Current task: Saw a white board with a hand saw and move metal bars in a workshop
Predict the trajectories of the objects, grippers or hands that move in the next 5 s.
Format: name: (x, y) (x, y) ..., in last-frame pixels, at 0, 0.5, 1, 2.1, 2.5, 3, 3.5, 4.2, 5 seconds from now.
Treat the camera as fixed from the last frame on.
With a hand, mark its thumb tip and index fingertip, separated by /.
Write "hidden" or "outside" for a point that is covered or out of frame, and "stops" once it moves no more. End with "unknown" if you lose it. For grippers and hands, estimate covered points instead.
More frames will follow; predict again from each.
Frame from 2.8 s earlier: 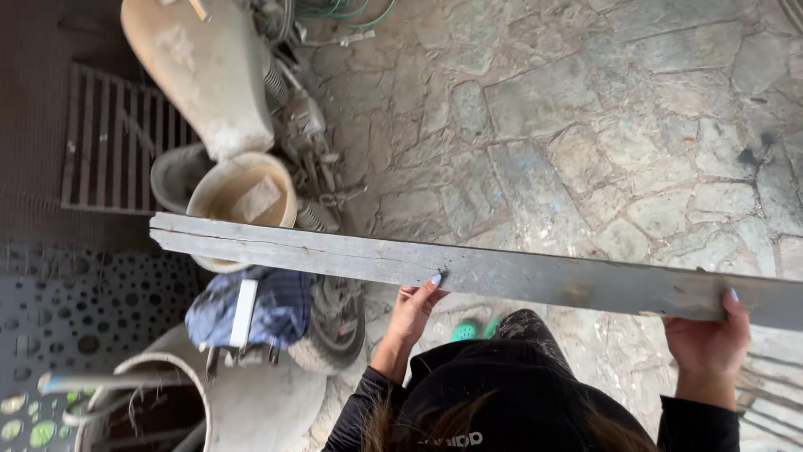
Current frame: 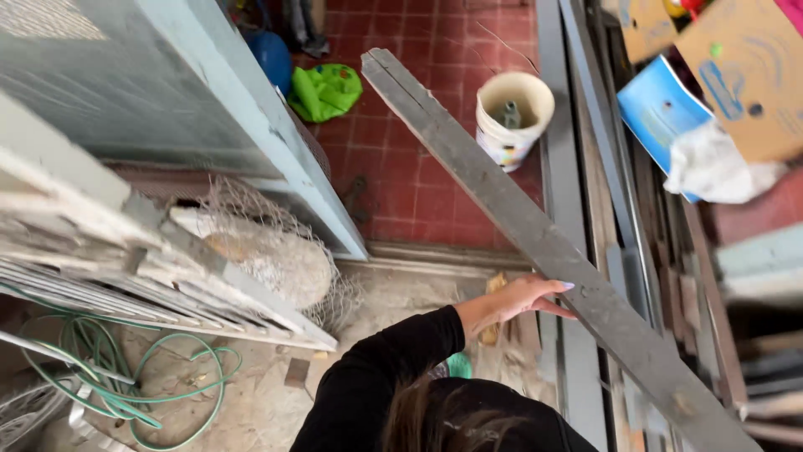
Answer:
long grey wooden plank: (571, 279) (482, 63) outside outside outside outside outside outside outside
left hand: (570, 285)/(579, 283) (462, 55)/(464, 62) outside outside outside outside outside outside outside

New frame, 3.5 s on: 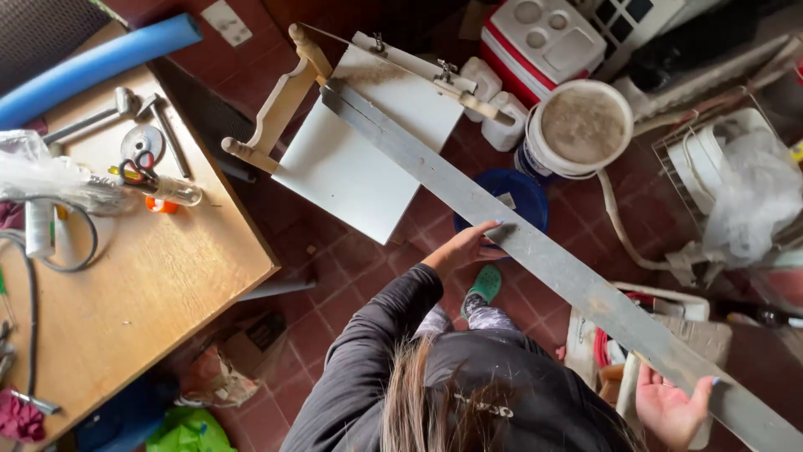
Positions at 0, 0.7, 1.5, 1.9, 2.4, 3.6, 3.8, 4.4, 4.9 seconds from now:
long grey wooden plank: (537, 254) (571, 191) (518, 166) (512, 152) (490, 140) (501, 138) (500, 138) (486, 139) (482, 126)
hand saw with wooden handle: (427, 78) (427, 78) (427, 78) (441, 76) (445, 21) (496, 22) (502, 19) (513, 24) (514, 34)
left hand: (501, 225)/(510, 226) (545, 168)/(531, 180) (507, 158)/(512, 171) (511, 146)/(517, 167) (507, 149)/(515, 167) (513, 139)/(522, 158) (513, 140)/(521, 155) (471, 132)/(477, 149) (458, 112)/(466, 133)
right hand: (717, 376)/(686, 351) (751, 276)/(719, 268) (636, 211)/(637, 209) (496, 129)/(491, 102) (478, 27)/(495, 39) (546, 60)/(559, 71) (555, 59)/(568, 71) (564, 65)/(577, 81) (564, 76)/(576, 90)

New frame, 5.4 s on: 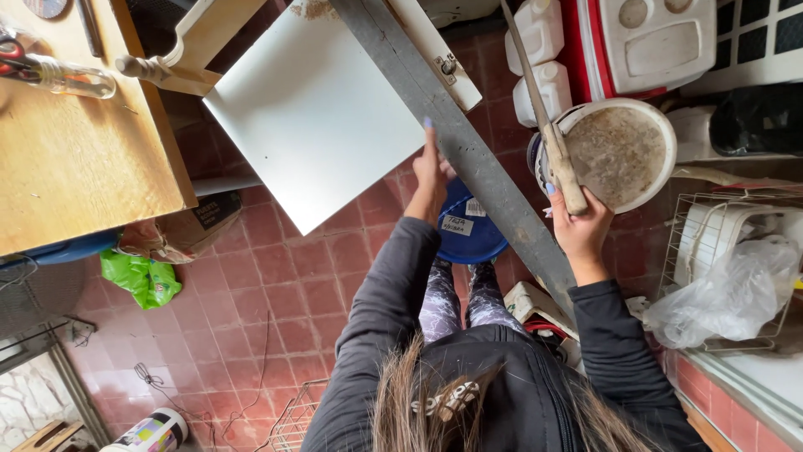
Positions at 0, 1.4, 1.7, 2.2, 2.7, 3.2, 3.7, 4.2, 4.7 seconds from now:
long grey wooden plank: (462, 147) (471, 150) (472, 149) (471, 152) (471, 150) (470, 150) (460, 144) (450, 134) (447, 132)
hand saw with wooden handle: (540, 113) (562, 142) (561, 144) (563, 143) (562, 151) (558, 153) (563, 159) (568, 141) (528, 109)
left hand: (442, 130)/(447, 152) (459, 135)/(458, 155) (464, 132)/(462, 151) (464, 134)/(461, 150) (466, 134)/(463, 148) (465, 135)/(461, 148) (409, 137)/(404, 146) (381, 22)/outside (391, 31)/(368, 12)
right hand: (553, 182)/(562, 206) (584, 225)/(596, 250) (583, 224)/(594, 251) (584, 223)/(594, 249) (581, 224)/(591, 249) (580, 226)/(591, 249) (580, 232)/(593, 257) (591, 231)/(601, 244) (590, 216)/(581, 221)

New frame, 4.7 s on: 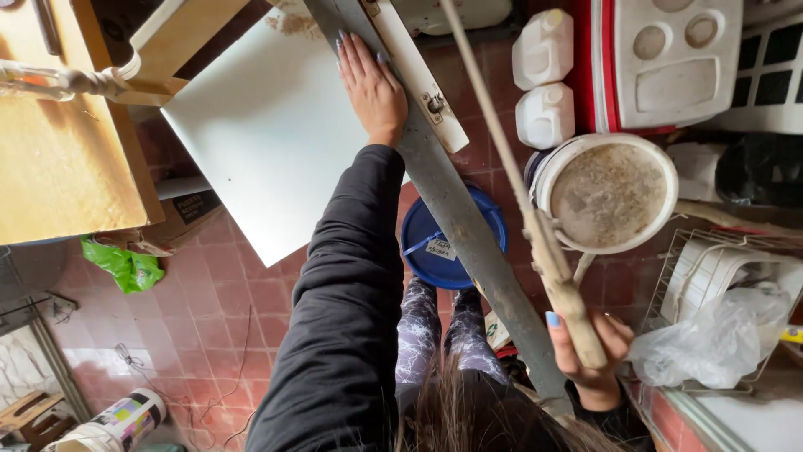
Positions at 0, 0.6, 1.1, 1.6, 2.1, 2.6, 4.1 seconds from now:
long grey wooden plank: (433, 173) (430, 173) (427, 164) (427, 164) (427, 164) (427, 164) (426, 152)
hand saw with wooden handle: (514, 182) (512, 155) (516, 165) (520, 182) (503, 193) (526, 193) (443, 150)
white board with hinges: (307, 128) (307, 128) (307, 128) (319, 131) (308, 135) (300, 142) (300, 142)
left hand: (379, 58)/(354, 36) (379, 62)/(353, 38) (337, 86)/(305, 76) (232, 197)/(254, 212) (227, 196)/(258, 213) (245, 162)/(214, 174) (375, 67)/(343, 43)
right hand: (569, 312)/(558, 321) (543, 268)/(545, 273) (549, 283)/(552, 293) (549, 306)/(559, 328) (535, 314)/(544, 336) (549, 324)/(561, 344) (483, 232)/(484, 232)

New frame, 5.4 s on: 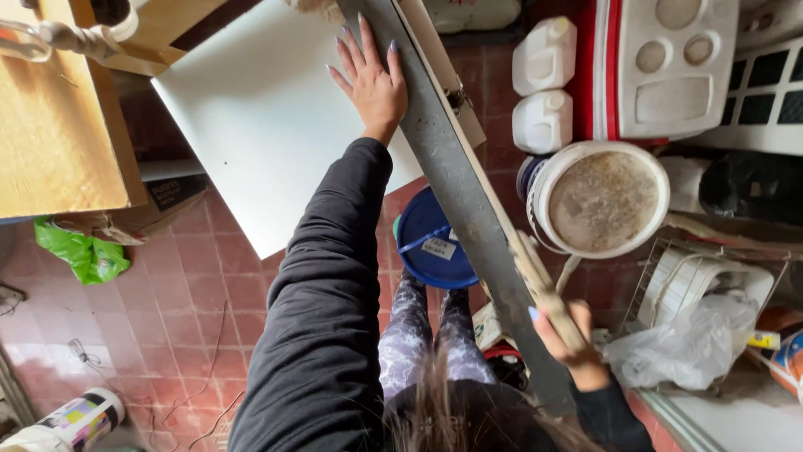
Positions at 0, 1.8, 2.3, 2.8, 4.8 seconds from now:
long grey wooden plank: (445, 157) (451, 169) (451, 168) (451, 168) (456, 177)
hand saw with wooden handle: (496, 207) (508, 206) (505, 202) (527, 246) (551, 275)
right hand: (549, 308)/(548, 312) (558, 309)/(554, 308) (562, 304)/(563, 307) (631, 341)/(606, 324) (604, 400)/(613, 384)

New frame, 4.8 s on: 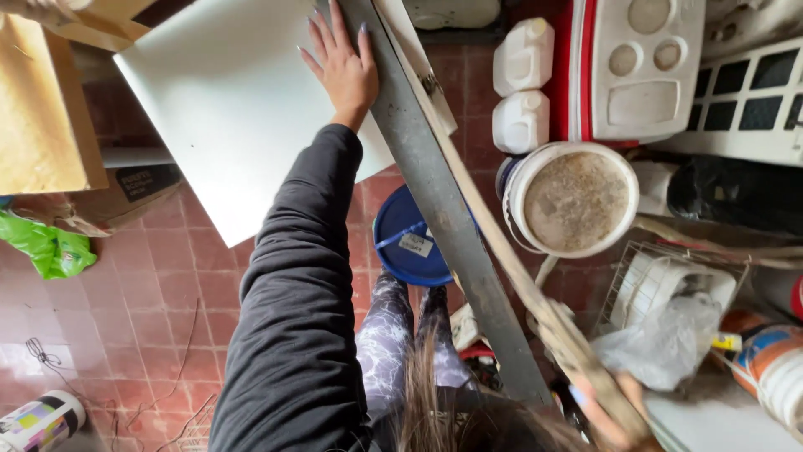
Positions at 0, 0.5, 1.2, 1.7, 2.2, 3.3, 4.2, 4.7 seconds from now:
long grey wooden plank: (427, 169) (425, 161) (417, 145) (420, 121) (428, 124) (410, 136) (403, 130) (413, 150)
hand saw with wooden handle: (514, 270) (523, 280) (446, 123) (477, 91) hidden (434, 141) (390, 60) (458, 184)
left hand: (362, 30)/(331, 2) (372, 31)/outside (366, 32)/outside (373, 19)/outside (377, 20)/outside (368, 34)/(320, 14) stops
right hand: (560, 395)/(569, 379) (651, 398)/(660, 432) (499, 225)/(500, 229) (427, 50)/(429, 49) unknown

